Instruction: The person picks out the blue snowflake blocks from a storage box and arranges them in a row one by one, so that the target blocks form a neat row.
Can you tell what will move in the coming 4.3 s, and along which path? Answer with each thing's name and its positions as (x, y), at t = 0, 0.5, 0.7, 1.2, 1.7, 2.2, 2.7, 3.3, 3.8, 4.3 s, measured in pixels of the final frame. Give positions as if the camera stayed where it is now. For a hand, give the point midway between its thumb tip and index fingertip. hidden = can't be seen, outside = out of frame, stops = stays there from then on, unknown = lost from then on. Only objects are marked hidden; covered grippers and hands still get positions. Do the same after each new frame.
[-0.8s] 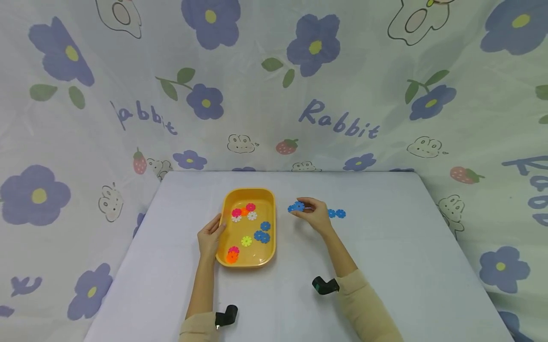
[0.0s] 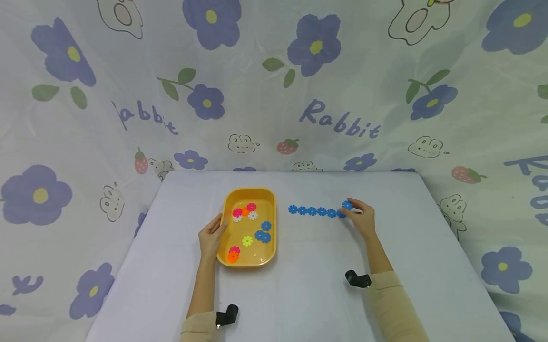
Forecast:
blue snowflake block: (347, 205) (355, 213) stops
right hand: (342, 206) (349, 213) (349, 214) (350, 216) (349, 216) (348, 214) (352, 214) (352, 213) (334, 213) (290, 213)

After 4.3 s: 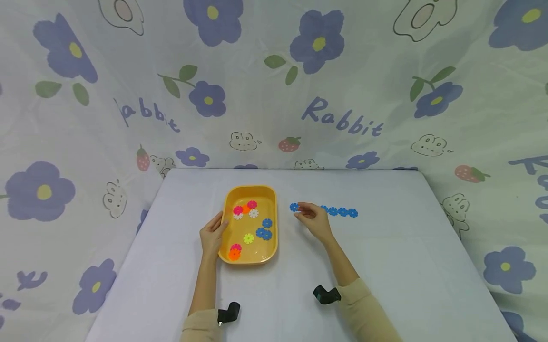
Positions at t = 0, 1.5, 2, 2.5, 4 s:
blue snowflake block: (267, 223) (254, 221) (252, 220) (247, 223) (248, 216)
right hand: (292, 211) (244, 222) (246, 223) (241, 226) (239, 218)

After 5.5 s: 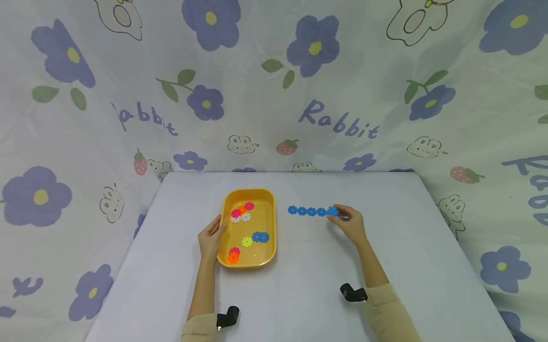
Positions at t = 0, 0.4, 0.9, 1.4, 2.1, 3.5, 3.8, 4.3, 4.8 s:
blue snowflake block: (333, 211) (355, 212) (366, 217) (365, 217) (362, 215) stops
right hand: (328, 213) (351, 214) (364, 217) (365, 218) (364, 216) (365, 217) (355, 216) (291, 222) (247, 227)

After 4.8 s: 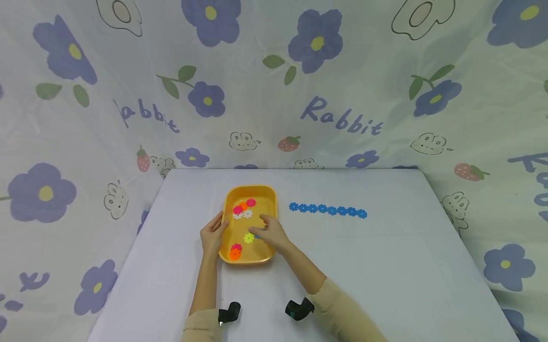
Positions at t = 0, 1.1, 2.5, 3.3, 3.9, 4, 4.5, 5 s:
blue snowflake block: (257, 235) (237, 227) (232, 230) (237, 224) (259, 211) (265, 209) (299, 201) (326, 198)
blue snowflake block: hidden (246, 225) (245, 244) stops
right hand: (249, 224) (239, 224) (224, 230) (228, 226) (251, 212) (257, 210) (293, 202) (321, 199)

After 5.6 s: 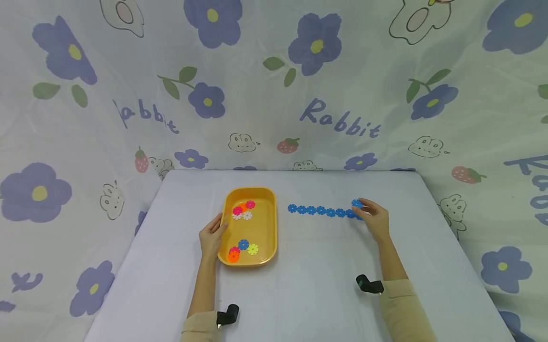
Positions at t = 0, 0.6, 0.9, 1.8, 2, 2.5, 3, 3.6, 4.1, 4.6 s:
blue snowflake block: (357, 203) (377, 217) (376, 218) (370, 216) stops
right hand: (354, 205) (376, 217) (376, 219) (373, 216) (374, 217) (357, 215) (290, 225) (236, 240) (229, 255) (226, 257)

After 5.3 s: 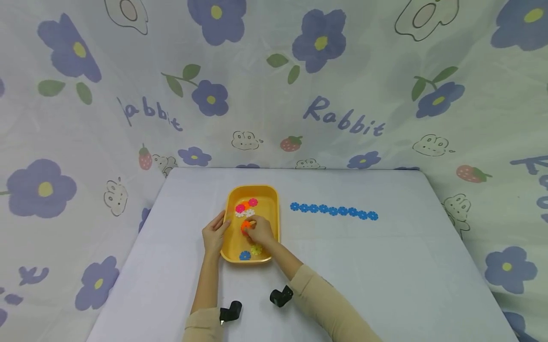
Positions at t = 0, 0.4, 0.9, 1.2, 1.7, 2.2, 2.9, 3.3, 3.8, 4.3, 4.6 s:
blue snowflake block: (245, 256) (245, 256) (245, 256) (245, 256) (245, 256) (245, 256) (245, 256) (245, 256) (243, 250) (242, 238) (242, 236)
orange snowflake block: (246, 225) (243, 224) (238, 232) (238, 232) (238, 232) (238, 232) (238, 232) (238, 232) (237, 227) (237, 218) (237, 216)
pink snowflake block: hidden hidden (246, 222) (248, 222) (247, 223) (247, 223) (247, 223) (247, 223) (247, 219) (246, 210) (246, 207)
yellow snowflake block: (256, 250) (256, 250) (256, 250) (256, 250) (256, 250) (256, 250) (256, 250) (256, 250) (250, 229) (250, 220) (250, 217)
yellow plastic storage box: (251, 225) (251, 225) (251, 225) (251, 225) (251, 225) (251, 225) (251, 225) (251, 224) (251, 221) (250, 212) (250, 209)
left hand: (220, 217) (220, 217) (220, 217) (220, 217) (220, 216) (220, 217) (220, 217) (220, 217) (220, 212) (220, 202) (220, 199)
right hand: (238, 229) (235, 227) (236, 224) (240, 223) (237, 246) (243, 244) (245, 218) (254, 212) (260, 212) (258, 202) (258, 198)

